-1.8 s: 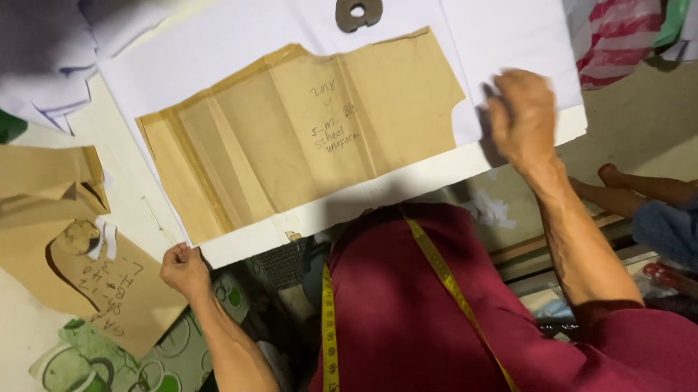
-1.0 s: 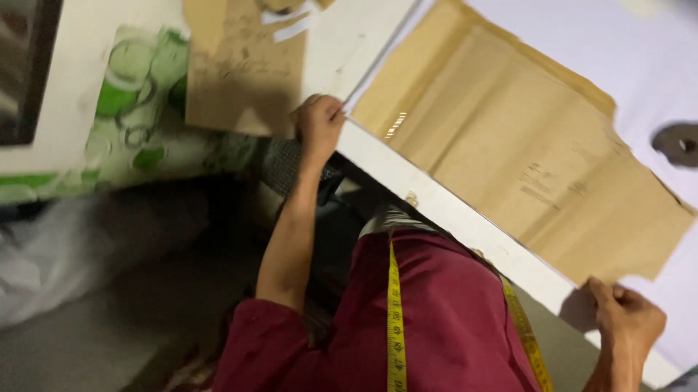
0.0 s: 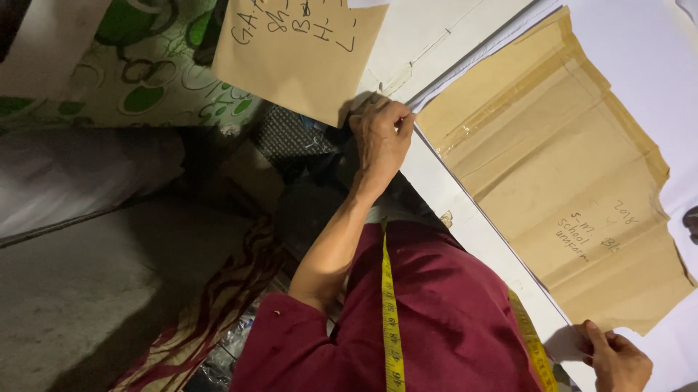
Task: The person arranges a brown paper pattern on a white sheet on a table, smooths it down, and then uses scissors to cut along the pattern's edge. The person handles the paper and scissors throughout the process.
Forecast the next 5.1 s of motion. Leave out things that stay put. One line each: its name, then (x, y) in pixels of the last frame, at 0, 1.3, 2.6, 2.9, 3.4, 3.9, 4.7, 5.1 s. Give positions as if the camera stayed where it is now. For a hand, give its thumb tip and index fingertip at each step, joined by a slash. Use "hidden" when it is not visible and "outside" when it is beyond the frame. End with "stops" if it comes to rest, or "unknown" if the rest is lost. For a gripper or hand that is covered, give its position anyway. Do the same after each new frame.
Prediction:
brown paper school uniform pattern: (558, 183) (556, 176) (536, 188) (532, 185) (582, 215) stops
white fabric sheet: (654, 76) (651, 76) (637, 204) (641, 201) (683, 193) outside outside outside
left hand: (410, 115)/(406, 124) (413, 110)/(407, 119) (391, 107)/(389, 111) (386, 105)/(383, 108) (501, 177)/(507, 167) (569, 331)/(600, 339) (565, 328)/(593, 331) (596, 299)/(617, 296)
right hand: (588, 321)/(594, 339) (584, 321)/(589, 339) (588, 335)/(586, 346) (587, 334)/(584, 344) (584, 335)/(584, 354) (627, 380)/(615, 382) (615, 345)/(639, 338) (592, 323)/(618, 311)

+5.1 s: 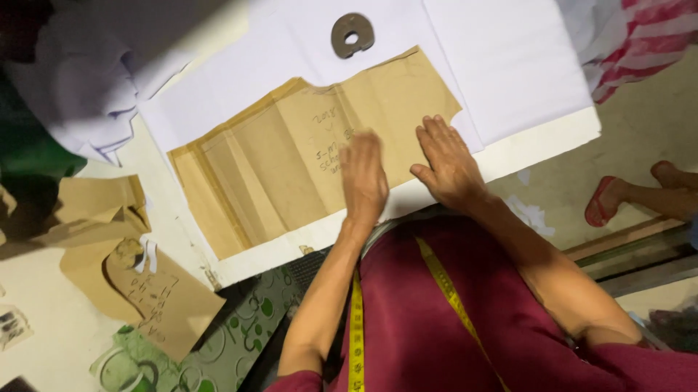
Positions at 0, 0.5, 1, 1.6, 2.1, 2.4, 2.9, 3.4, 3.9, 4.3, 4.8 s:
white fabric sheet: (305, 46) (305, 46) (305, 46) (305, 46) (305, 46) (305, 46) (304, 58) (302, 58) (285, 39) stops
left hand: (384, 158)/(386, 138) (399, 162)/(374, 125) (403, 174)/(399, 150) (413, 174)/(403, 149) (414, 178)/(414, 149) (416, 179)/(416, 150) (414, 176)/(422, 150) (416, 173)/(425, 153) (418, 174)/(424, 153) (406, 169)/(416, 150) (403, 166)/(390, 129)
right hand: (409, 167)/(417, 129) (407, 168)/(416, 129) (447, 150)/(437, 126) (452, 150)/(440, 130) (447, 163)/(438, 133) (456, 157)/(451, 122) (474, 141)/(482, 150) (475, 137)/(482, 145) (461, 136)/(474, 133) (418, 147)/(419, 110) (344, 65)/(321, 23)

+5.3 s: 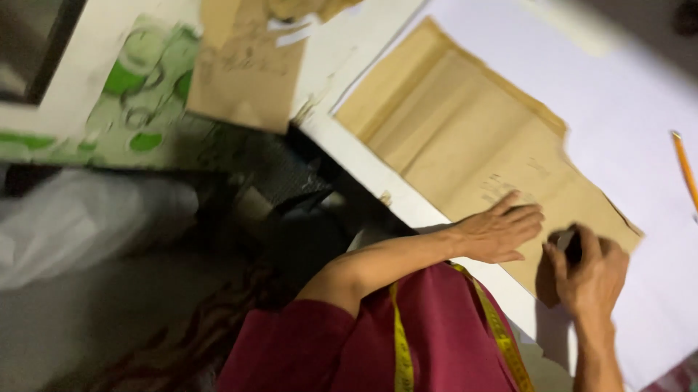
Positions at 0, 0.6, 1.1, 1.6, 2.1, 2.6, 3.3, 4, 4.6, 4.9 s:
brown paper school uniform pattern: (487, 158) (487, 158) (487, 158) (487, 158) (487, 158) (487, 158) (487, 158) (487, 158) (491, 175) (492, 179)
white fabric sheet: (583, 82) (583, 82) (583, 82) (583, 82) (583, 82) (583, 82) (583, 82) (583, 82) (574, 106) (573, 110)
left hand: (523, 256)/(539, 224) (432, 152)/(436, 117) (359, 115)/(351, 91) (345, 111)/(328, 99) (344, 111)/(329, 101) (345, 116)/(329, 97) (359, 88)/(354, 61) (400, 40)/(411, 29) (412, 53)/(405, 46) (406, 54)/(401, 52)
right hand: (549, 239)/(571, 227) (424, 168)/(440, 134) (364, 123)/(375, 88) (347, 116)/(355, 81) (352, 105)/(370, 67) (375, 57)/(408, 19) (380, 59)/(410, 21) (418, 45)/(420, 36) (417, 56)/(426, 50) (423, 49)/(427, 48)

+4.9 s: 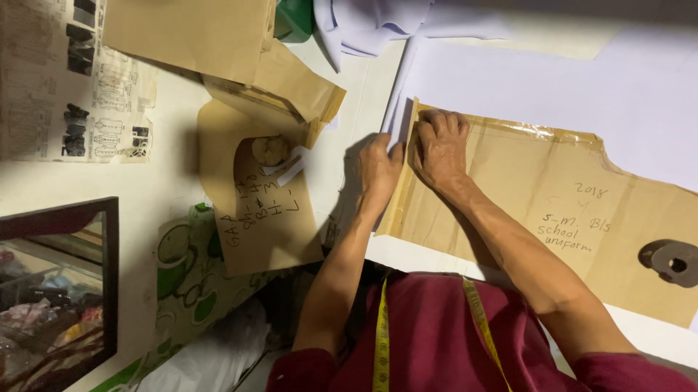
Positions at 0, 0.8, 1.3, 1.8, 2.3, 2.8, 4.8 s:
brown paper school uniform pattern: (545, 207) (511, 200) (496, 200) (488, 196) (479, 184) (489, 187) (502, 194)
white fabric sheet: (589, 93) (626, 104) (598, 100) (588, 114) (641, 123) (652, 126) (605, 108)
dark round metal weight: (672, 262) (672, 262) (672, 262) (672, 262) (672, 262) (672, 262) outside
left hand: (402, 144)/(394, 140) (388, 126)/(377, 128) (375, 133)/(369, 139) (359, 136)/(368, 138) (360, 120)/(357, 124) (371, 124)/(363, 129) (385, 132)/(378, 137)
right hand: (415, 134)/(419, 132) (652, 241)/(654, 234) outside outside outside outside outside

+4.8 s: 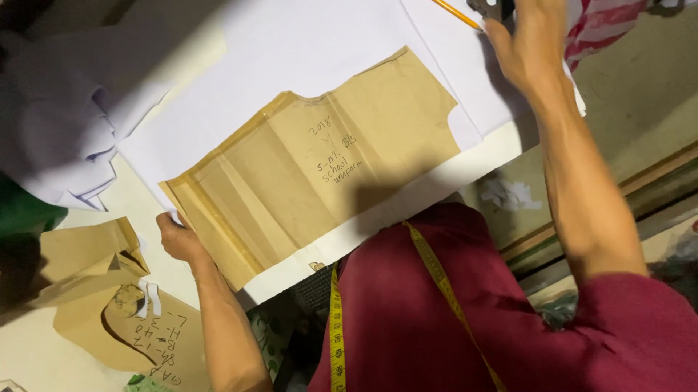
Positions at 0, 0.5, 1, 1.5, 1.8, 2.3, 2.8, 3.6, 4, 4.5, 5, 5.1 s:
white fabric sheet: (289, 54) (299, 51) (298, 49) (295, 51) (296, 52) (269, 64) (244, 80) (240, 100) (243, 96) (238, 97) (239, 92) (239, 90)
left hand: (175, 214)/(176, 220) (179, 209)/(175, 217) (180, 217)/(175, 218) (182, 218)/(176, 219) (182, 217)/(175, 217) (186, 230)/(182, 232) (191, 267)/(203, 259) (213, 281)/(210, 298) (220, 283)/(218, 275) (207, 276)/(214, 294) (198, 204)/(193, 216) (186, 206)/(185, 207)
right hand: (493, 45)/(509, 30) (472, 140)/(481, 133) (481, 131)/(486, 138) (486, 125)/(488, 136) (493, 124)/(490, 135) (486, 131)/(488, 125) (488, 107)/(510, 120) (488, 104)/(517, 128) (485, 95)/(516, 118) (488, 94)/(515, 115) (491, 104)/(511, 121) (494, 103)/(510, 110)

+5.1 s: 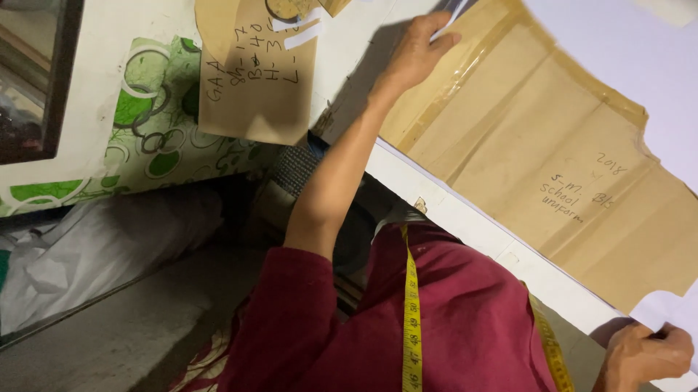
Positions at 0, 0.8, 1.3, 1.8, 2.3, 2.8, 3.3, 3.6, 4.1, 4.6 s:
brown paper school uniform pattern: (548, 157) (538, 154) (538, 155) (539, 152) (533, 157) (531, 154) (534, 152) (536, 152) (535, 153) (530, 155)
white fabric sheet: (638, 57) (612, 58) (607, 55) (621, 69) (669, 132) (614, 71) (602, 52) (603, 52) (607, 55) (602, 59)
left hand: (455, 37)/(448, 34) (408, 92)/(380, 85) (389, 116)/(362, 114) (381, 117)/(374, 118) (376, 121)/(360, 130) (362, 112)/(363, 126) (358, 128)/(359, 130) (358, 128)/(358, 134) (358, 143)/(363, 127) (356, 137)/(356, 137)
right hand: (660, 314)/(653, 329) (666, 324)/(660, 331) (660, 312)/(652, 320) (661, 310)/(656, 326) (661, 304)/(654, 326) (665, 308)/(656, 322) (670, 306)/(664, 322) (667, 310)/(666, 319) (666, 312)/(659, 323) (664, 312)/(653, 329)

